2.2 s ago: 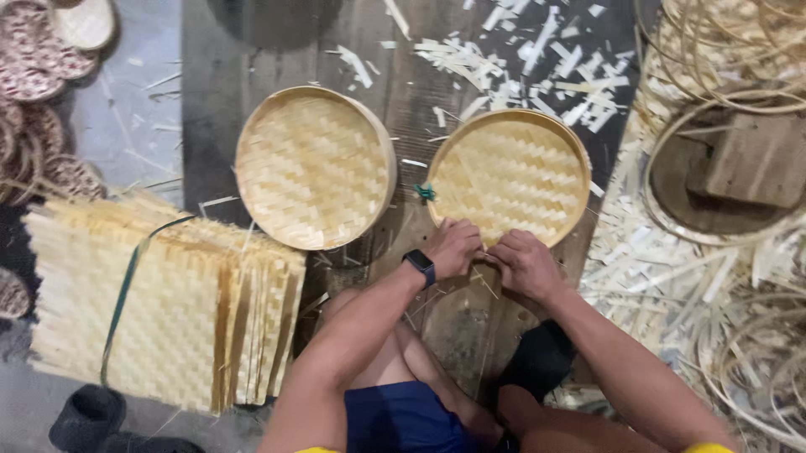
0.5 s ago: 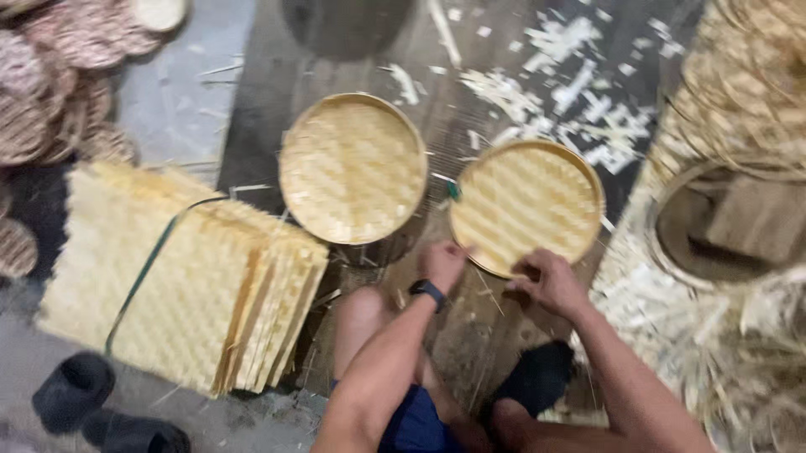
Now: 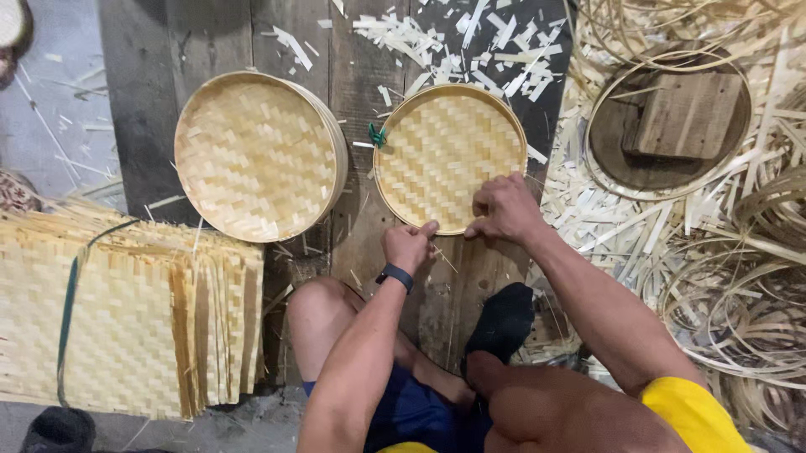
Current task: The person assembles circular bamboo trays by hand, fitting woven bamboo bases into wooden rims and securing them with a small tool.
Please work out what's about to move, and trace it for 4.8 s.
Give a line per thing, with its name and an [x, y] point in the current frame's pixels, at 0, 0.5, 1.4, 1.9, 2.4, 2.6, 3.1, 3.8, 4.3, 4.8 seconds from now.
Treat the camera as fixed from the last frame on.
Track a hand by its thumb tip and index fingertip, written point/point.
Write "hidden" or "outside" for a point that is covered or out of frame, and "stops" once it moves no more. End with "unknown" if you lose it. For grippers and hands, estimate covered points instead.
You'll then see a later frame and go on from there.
round woven bamboo tray: [450, 160] [455, 159] [439, 241] [436, 204] [437, 209] [599, 126] hidden hidden hidden hidden
round woven bamboo tray: [256, 157] [256, 157] [256, 157] [256, 157] [256, 157] [256, 157] [250, 180] [466, 218] [461, 213] [460, 224]
green clip: [377, 135] [381, 131] [493, 162] hidden hidden hidden hidden hidden hidden [545, 204]
thin bamboo hoop: [669, 125] [669, 125] [669, 125] [669, 125] [669, 125] [669, 125] [710, 151] [635, 180] [485, 226] [469, 218]
left hand: [437, 223]/[431, 243] [397, 202]/[388, 210] [399, 191]/[401, 177] [469, 271]/[461, 264] [465, 275]/[455, 269] [308, 250]/[292, 240] [185, 213]/[193, 216] [401, 236]/[402, 230] [418, 199]/[416, 184] [443, 159]/[448, 149]
right hand: [469, 235]/[481, 212] [498, 219]/[515, 232] [493, 172]/[494, 158] [492, 234]/[511, 234] [497, 222]/[509, 219] [669, 201]/[664, 196] [686, 199]/[689, 190] [605, 264]/[603, 263] [487, 250]/[496, 234] [534, 214]/[543, 191]

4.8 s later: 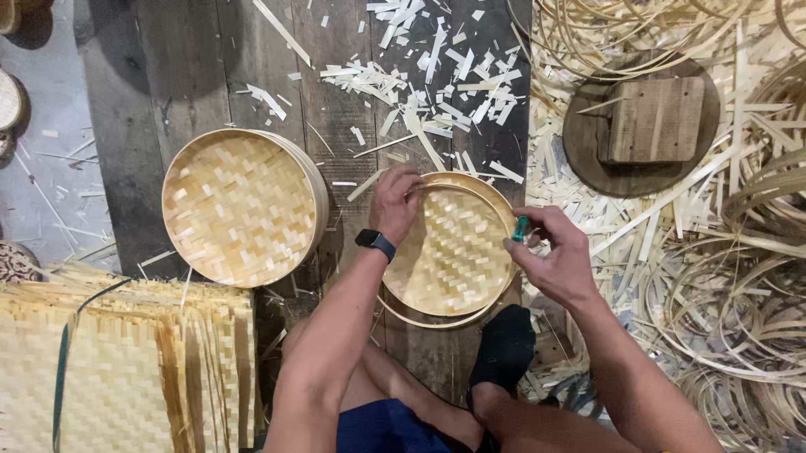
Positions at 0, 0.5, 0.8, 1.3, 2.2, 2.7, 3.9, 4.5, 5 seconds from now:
round woven bamboo tray: [447, 249] [452, 251] [449, 252] [449, 234] [446, 227] [462, 207] [465, 208] [474, 207] [485, 198]
green clip: [520, 228] [459, 178] [437, 176] [438, 161] [426, 156] [431, 137] [387, 173] [398, 170] [410, 161]
thin bamboo hoop: [447, 250] [451, 252] [447, 255] [450, 240] [445, 234] [448, 225] [447, 237] [454, 238] [463, 228]
left hand: [419, 190]/[422, 180] [423, 187]/[421, 180] [422, 185]/[420, 180] [415, 311]/[410, 285] [415, 298]/[404, 292] [416, 294]/[400, 287] [430, 298]/[417, 299] [430, 299]/[431, 292] [452, 288]/[436, 288]
right hand: [511, 239]/[516, 215] [459, 185]/[465, 172] [440, 188]/[444, 163] [471, 311]/[472, 298] [470, 303]/[474, 293] [477, 286]/[480, 277] [485, 285]/[493, 272] [488, 293]/[490, 284] [496, 283]/[503, 269]

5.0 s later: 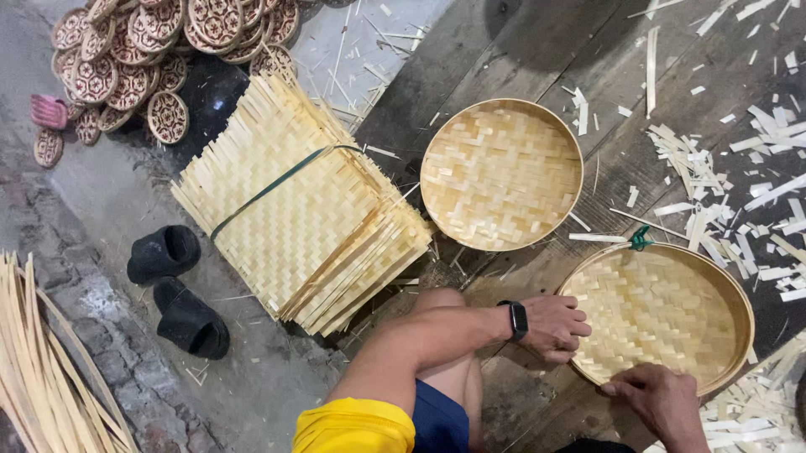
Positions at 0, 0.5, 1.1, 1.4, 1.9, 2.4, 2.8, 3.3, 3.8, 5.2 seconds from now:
round woven bamboo tray: [655, 320] [645, 305] [633, 303] [633, 303] [632, 303] [629, 299] [632, 298] [630, 297] [630, 294] [635, 299]
green clip: [640, 238] [617, 233] [594, 231] [594, 229] [595, 229] [589, 227] [589, 228] [587, 226] [585, 223] [594, 226]
thin bamboo hoop: [655, 320] [645, 305] [632, 304] [632, 304] [631, 304] [629, 299] [632, 298] [630, 297] [630, 294] [635, 299]
left hand: [569, 353]/[555, 340] [558, 340]/[561, 330] [560, 337]/[566, 328] [560, 342]/[561, 328] [564, 344]/[560, 327] [562, 342]/[559, 330] [566, 345]/[559, 331] [566, 343]/[562, 331] [560, 339]/[564, 330] [570, 348]/[563, 333]
right hand: [608, 387]/[621, 384] [614, 395]/[610, 370] [614, 384]/[622, 378] [609, 381]/[621, 378] [599, 384]/[608, 379] [600, 372]/[604, 368] [603, 379]/[610, 375] [604, 376]/[610, 373] stops

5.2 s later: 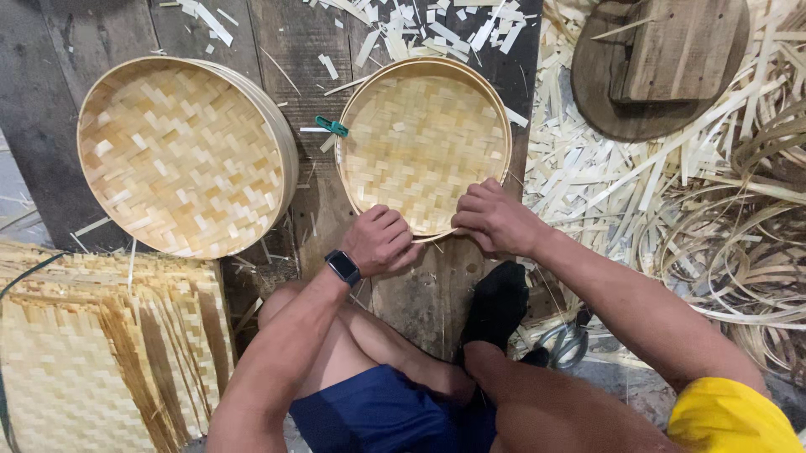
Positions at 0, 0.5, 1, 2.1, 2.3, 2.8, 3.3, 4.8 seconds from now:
left hand: [419, 243]/[402, 240] [414, 244]/[416, 230] [416, 247]/[413, 229] [409, 240]/[389, 224] [412, 238]/[388, 224] [413, 235]/[390, 223] [414, 236]/[385, 226] [416, 231]/[391, 222]
right hand: [458, 235]/[457, 226] [460, 229]/[458, 222] [459, 229]/[459, 220] [452, 212]/[458, 199] [444, 110]/[466, 73] [406, 83]/[426, 68] [384, 87]/[403, 77] [455, 222]/[459, 210]

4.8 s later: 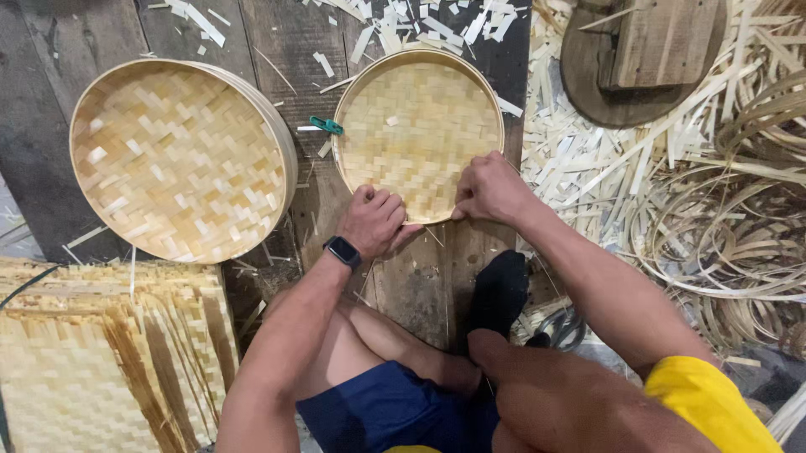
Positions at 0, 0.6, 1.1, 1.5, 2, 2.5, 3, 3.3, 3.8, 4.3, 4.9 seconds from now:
round woven bamboo tray: [418, 136] [424, 136] [424, 141] [418, 144] [418, 143] [424, 140] [419, 132] [419, 133] [418, 133] [403, 122] [401, 117]
green clip: [326, 125] [333, 126] [332, 130] [334, 129] [329, 127] [329, 136] [323, 131] [323, 131] [328, 163] [324, 177] [322, 174]
thin bamboo hoop: [418, 136] [424, 136] [424, 141] [418, 144] [418, 143] [424, 140] [419, 132] [419, 133] [418, 133] [403, 122] [401, 117]
left hand: [420, 224]/[395, 216] [413, 228]/[395, 216] [410, 227]/[391, 213] [407, 224]/[388, 213] [408, 225]/[391, 212] [412, 228]/[394, 216] [408, 218]/[395, 214] [404, 215]/[397, 211] [402, 223]/[392, 212] [392, 213]/[387, 202] [397, 206]/[386, 202]
right hand: [458, 213]/[461, 200] [449, 226]/[451, 221] [401, 118]/[409, 100] [364, 89]/[389, 66] [435, 56]/[450, 53] [450, 224]/[449, 216] [444, 223]/[452, 208] [445, 222]/[457, 203] [454, 214]/[441, 208] [408, 209]/[416, 202] [423, 207]/[410, 198]

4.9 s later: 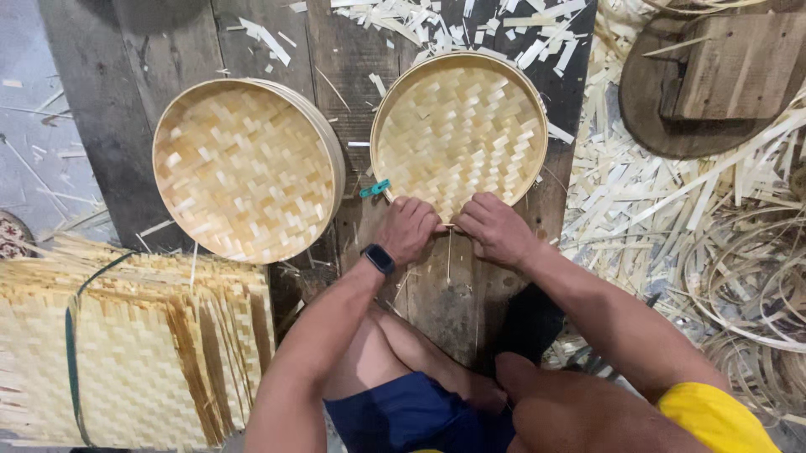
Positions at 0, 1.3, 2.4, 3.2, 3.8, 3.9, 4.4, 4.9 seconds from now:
round woven bamboo tray: [458, 138] [458, 144] [465, 154] [547, 367] [449, 222] [442, 211] [444, 209] [453, 213]
green clip: [374, 189] [376, 195] [382, 198] [447, 375] [367, 200] [365, 187] [369, 179] [445, 131]
thin bamboo hoop: [458, 138] [458, 144] [465, 154] [547, 367] [449, 222] [442, 211] [444, 209] [453, 213]
left hand: [444, 226]/[433, 221] [441, 226]/[437, 224] [449, 240]/[438, 231] [548, 381]/[541, 372] [446, 294]/[447, 290] [437, 289]/[438, 280] [454, 278]/[444, 276] [464, 285]/[463, 282]
right hand: [471, 231]/[458, 221] [463, 237]/[464, 225] [479, 243]/[485, 228] [596, 356]/[618, 362] [562, 232]/[564, 234] [524, 242]/[533, 245] [502, 250]/[516, 260] [526, 217]/[536, 224]

